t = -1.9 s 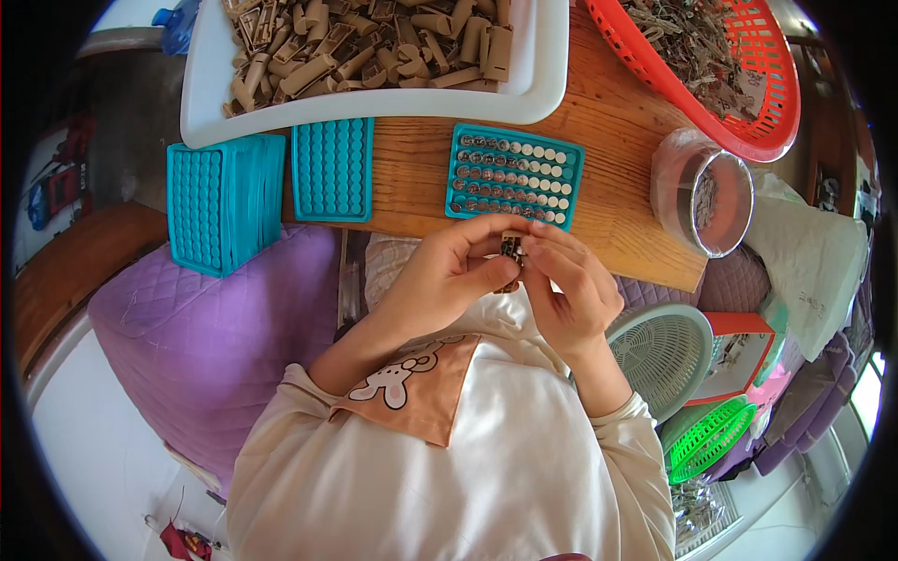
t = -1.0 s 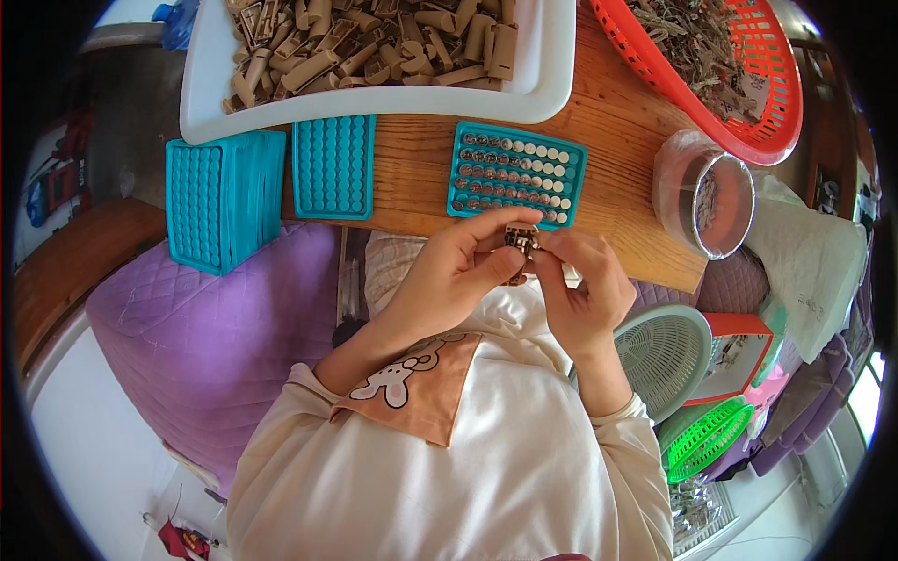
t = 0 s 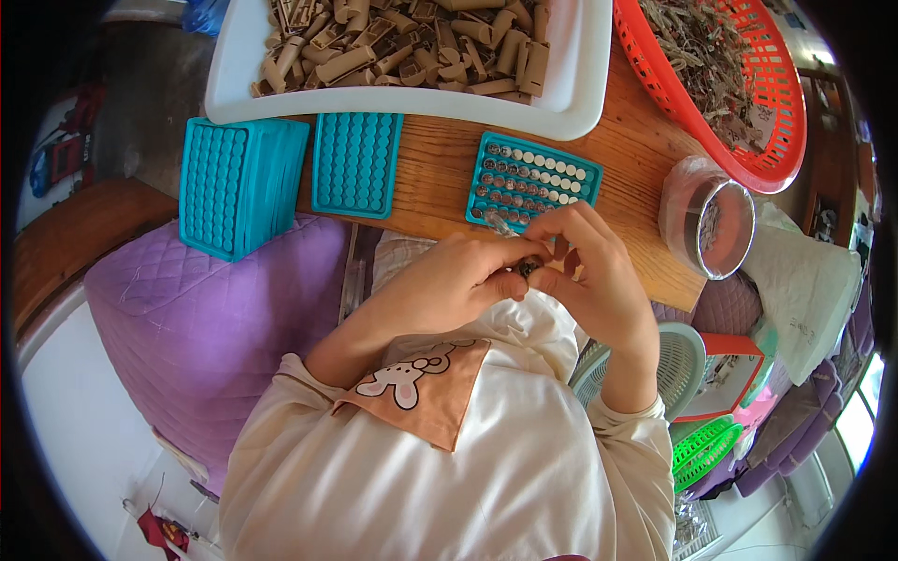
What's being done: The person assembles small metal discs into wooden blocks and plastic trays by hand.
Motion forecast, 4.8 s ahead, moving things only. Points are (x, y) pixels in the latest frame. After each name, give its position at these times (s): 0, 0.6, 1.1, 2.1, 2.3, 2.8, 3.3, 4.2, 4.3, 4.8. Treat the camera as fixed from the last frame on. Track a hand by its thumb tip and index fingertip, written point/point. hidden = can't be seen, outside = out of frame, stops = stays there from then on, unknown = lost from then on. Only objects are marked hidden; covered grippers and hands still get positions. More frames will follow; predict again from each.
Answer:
brown half casing with LED wire: (529, 266) (448, 238) (452, 239) (464, 233) (461, 230) (457, 232) (451, 170) (471, 192) (471, 194) (471, 204)
brown plastic half shell: hidden hidden hidden hidden hidden outside (502, 170) (393, 16) hidden hidden
left hand: (518, 288)/(540, 259) (452, 239)/(478, 227) (456, 246)/(480, 231) (468, 235)/(490, 213) (466, 227)/(485, 204) (462, 223)/(481, 200) (420, 165)/(444, 113) (448, 192)/(465, 137) unknown
right hand: (538, 271)/(541, 235) (368, 3)/outside (311, 35)/(300, 18) outside outside outside (532, 139)/(516, 82) (431, 18)/(400, 15) outside outside

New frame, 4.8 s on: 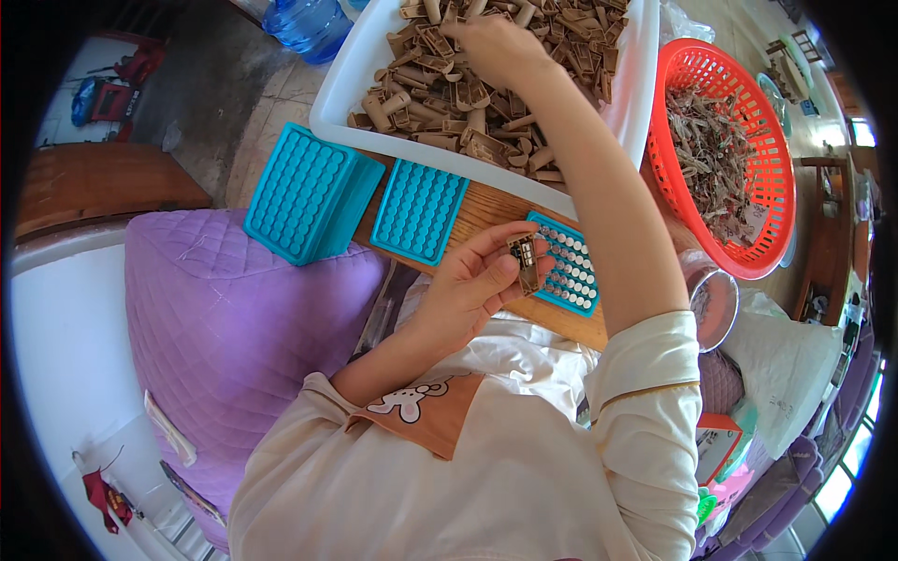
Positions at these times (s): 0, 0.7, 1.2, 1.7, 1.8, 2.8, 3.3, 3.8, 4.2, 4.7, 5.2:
brown half casing with LED wire: (526, 264) (518, 254) (547, 268) (583, 279) (580, 278) (563, 273) (555, 282) (566, 287) (557, 292) stops
brown plastic casing cover: (452, 31) (566, 201) (561, 272) (595, 282) (597, 287) hidden hidden hidden hidden hidden hidden
left hand: (512, 255)/(527, 226) (508, 263)/(522, 213) (550, 292)/(557, 237) (581, 301)/(590, 250) (579, 298)/(589, 250) (564, 279)/(579, 261) (547, 268)/(571, 263) (560, 274)/(581, 267) (553, 279)/(572, 276) stops
right hand: (478, 40)/(463, 33) (566, 228)/(580, 199) (552, 296)/(567, 275) (578, 305)/(594, 287) (579, 308)/(597, 291) (590, 314)/(599, 289) (700, 317)/(702, 313) (701, 306)/(704, 299) (708, 303)/(708, 293) (716, 307)/(715, 300) (723, 315)/(726, 310)

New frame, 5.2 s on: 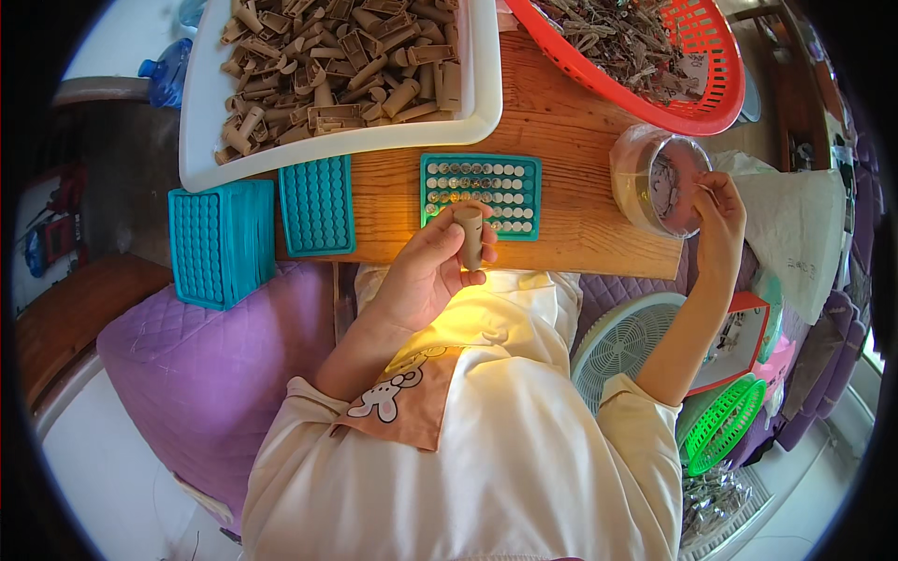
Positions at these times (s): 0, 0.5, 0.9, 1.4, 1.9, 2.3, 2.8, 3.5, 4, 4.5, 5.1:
brown half casing with LED wire: (470, 236) (489, 239) (494, 244) (497, 245) (486, 250) (492, 242) (492, 225) (494, 305) (627, 295) (622, 369) (622, 369)
small plastic pull tab: (700, 188) (595, 205) (517, 225) (519, 226) (502, 233) (511, 222) hidden hidden hidden hidden hidden
left hand: (455, 224)/(483, 212) (460, 212)/(500, 212) (470, 217)/(512, 209) (480, 221)/(518, 211) (480, 229)/(501, 217) (482, 220)/(509, 209) (503, 240)/(506, 208) (532, 362)/(532, 244) (501, 348)/(523, 274) (359, 49)/(346, 32) (386, 42)/(375, 8)
right hand: (697, 186)/(699, 179) (609, 197)/(606, 188) (535, 218)/(536, 212) (541, 225)/(539, 219) (512, 228)/(513, 229) (523, 216)/(522, 214) (534, 220)/(541, 207) (494, 324)/(474, 280) (617, 318)/(619, 294) (657, 277)/(655, 226) (630, 43)/(635, 28)

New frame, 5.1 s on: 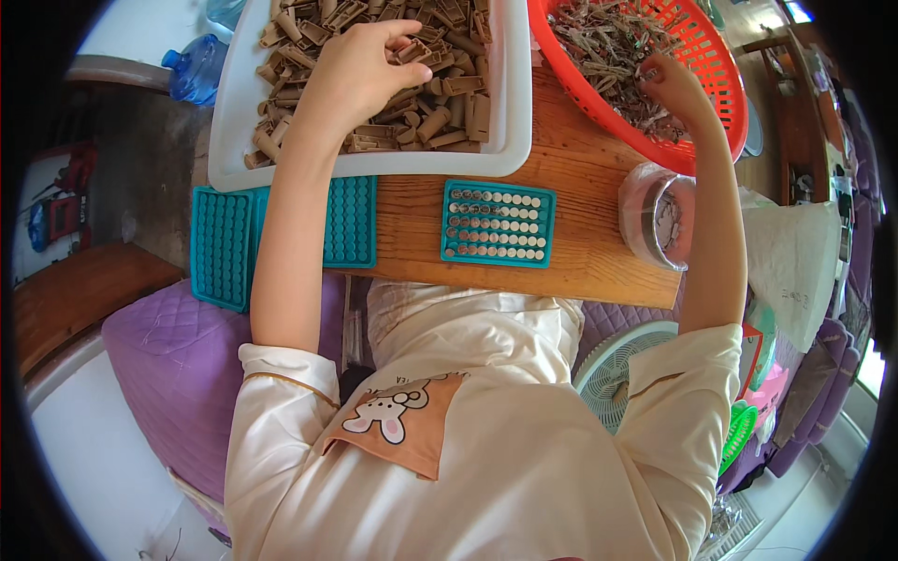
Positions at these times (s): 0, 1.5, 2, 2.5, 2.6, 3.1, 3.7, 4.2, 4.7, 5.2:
brown plastic half casing: (413, 53) (515, 301) (485, 297) (489, 288) (487, 284) (484, 243) (515, 264) (520, 262) (531, 258) (513, 267)
LED module with bundled wire: (650, 74) (564, 308) (567, 272) (565, 270) (564, 272) (567, 262) (529, 292) (524, 278) (530, 269) (516, 270)
left hand: (423, 70)/(414, 34) (553, 316)/(546, 286) (541, 315)/(531, 269) (540, 303)/(535, 254) (533, 301)/(532, 250) (500, 256)/(515, 213) (532, 307)/(520, 231) (523, 298)/(528, 230) (531, 283)/(547, 229) (504, 258)/(534, 239)
right hand: (643, 82)/(648, 67) (567, 339)/(569, 255) (541, 291)/(590, 245) (544, 281)/(574, 251) (555, 282)/(575, 257) (574, 267)/(587, 254) (538, 291)/(551, 285) (527, 296)/(538, 285) (527, 282)/(558, 271) (523, 275)/(550, 270)

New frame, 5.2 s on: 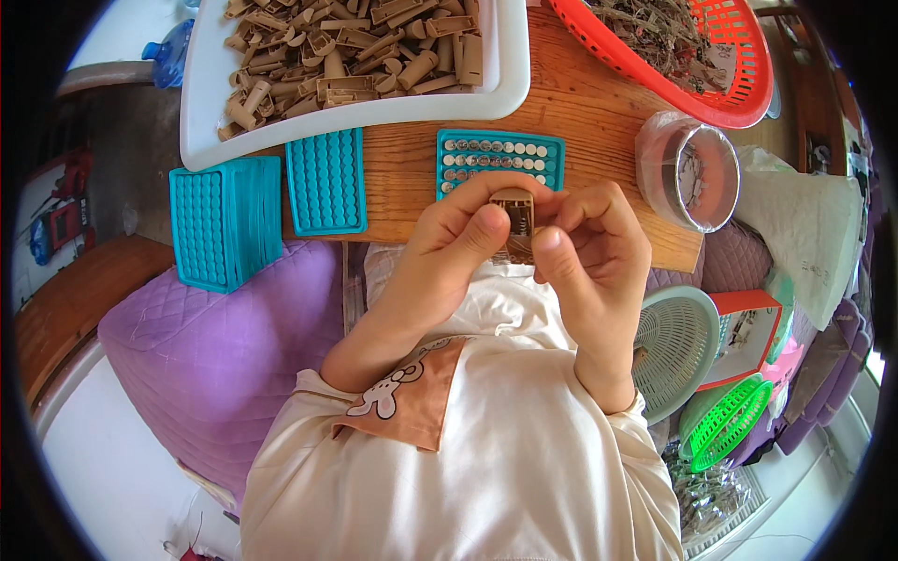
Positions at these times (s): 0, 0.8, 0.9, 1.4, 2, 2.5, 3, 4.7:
brown plastic half casing: (514, 224) (483, 179) (486, 179) (514, 208) (472, 208) (508, 225) (488, 229) (507, 229)
LED module with bundled wire: (518, 229) (500, 253) (503, 254) hidden hidden hidden hidden hidden
left hand: (501, 214)/(539, 191) (458, 165)/(483, 134) (448, 158)/(483, 137) (520, 220)/(523, 180) (462, 198)/(477, 163) (509, 222)/(519, 190) (490, 221)/(506, 204) (508, 240)/(522, 209)
right hand: (527, 234)/(559, 228) (517, 217)/(536, 200) (518, 217)/(537, 191) (519, 219)/(538, 172) (559, 200)/(562, 184) (526, 223)/(528, 208) (563, 217)/(561, 198) (533, 235)/(543, 228)

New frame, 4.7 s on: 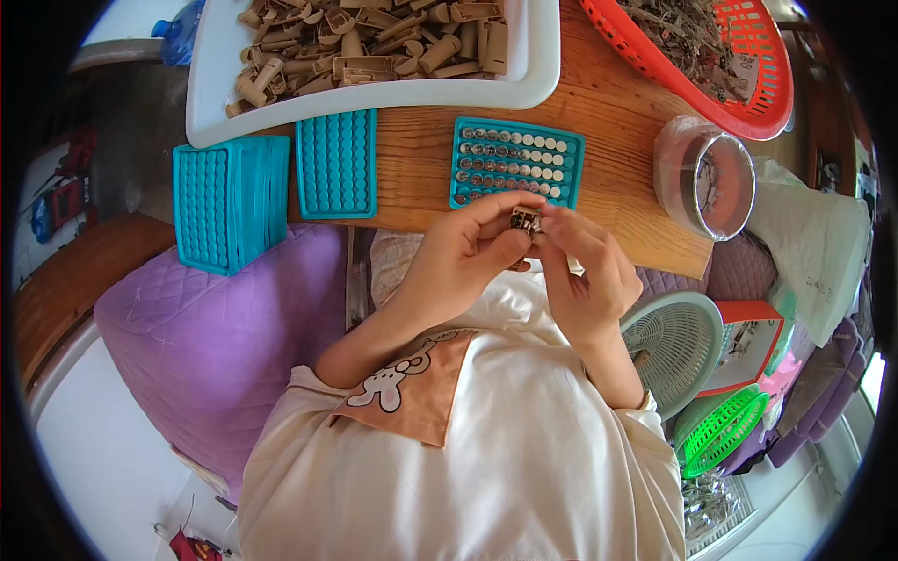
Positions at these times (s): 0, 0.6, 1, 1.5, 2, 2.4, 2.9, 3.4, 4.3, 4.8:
brown plastic half casing: (526, 223) (526, 240) (475, 243) (438, 208) (475, 176) (524, 188) (540, 211) (522, 210) (505, 190) (538, 222)
brown plastic casing cover: hidden hidden hidden (478, 49) (586, 121) (561, 195) (552, 221) hidden hidden hidden
left hand: (527, 235)/(542, 204) (528, 255)/(539, 223) (479, 246)/(499, 219) (430, 194)/(448, 160) (448, 173)/(465, 120) (525, 215)/(518, 138) (561, 256)/(553, 182) (552, 249)/(548, 193) (495, 183)/(531, 175) (514, 199)/(549, 179)
right hand: (552, 231)/(564, 225) (554, 243)/(559, 229) (500, 165)/(505, 129) (504, 22)/(499, 17) (578, 151)/(584, 104) (550, 230)/(567, 191) (530, 238)/(555, 206) (500, 235)/(504, 197) (685, 155)/(682, 150) (711, 161)/(703, 152)

